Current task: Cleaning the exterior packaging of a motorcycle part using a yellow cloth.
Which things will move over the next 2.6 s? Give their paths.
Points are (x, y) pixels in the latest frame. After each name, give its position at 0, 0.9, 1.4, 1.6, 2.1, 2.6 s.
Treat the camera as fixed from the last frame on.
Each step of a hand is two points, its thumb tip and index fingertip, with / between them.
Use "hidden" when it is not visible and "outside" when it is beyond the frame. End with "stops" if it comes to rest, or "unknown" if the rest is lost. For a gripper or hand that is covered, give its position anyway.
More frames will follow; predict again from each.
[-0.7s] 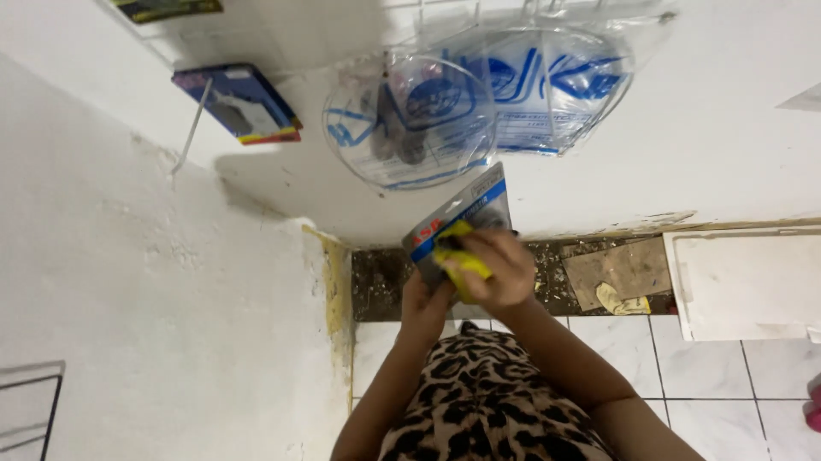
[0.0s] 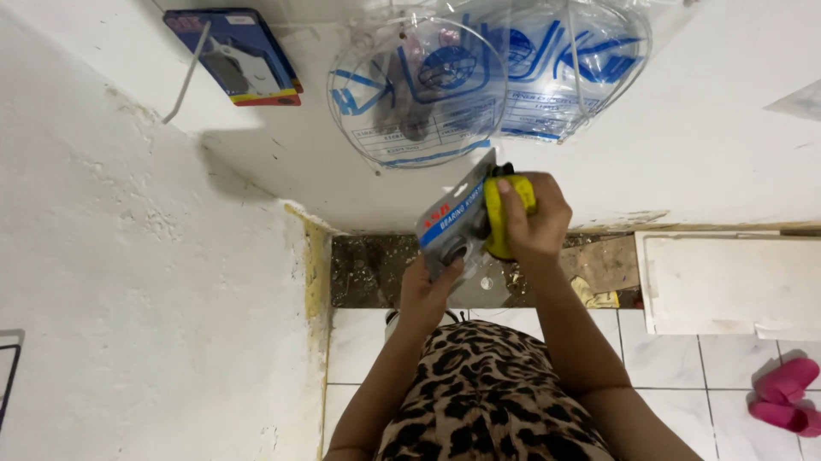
yellow cloth: (504, 210) (513, 217) (504, 233) (497, 241) (478, 274) (480, 265)
left hand: (461, 265)/(461, 258) (463, 275)/(465, 271) (458, 283)/(462, 272) (450, 279)/(454, 271) (448, 280)/(452, 281) (445, 285)/(446, 270)
right hand: (504, 185)/(510, 185) (509, 188)/(519, 189) (503, 208)/(512, 207) (492, 214)/(501, 217) (453, 256)/(469, 248) (459, 255)/(469, 246)

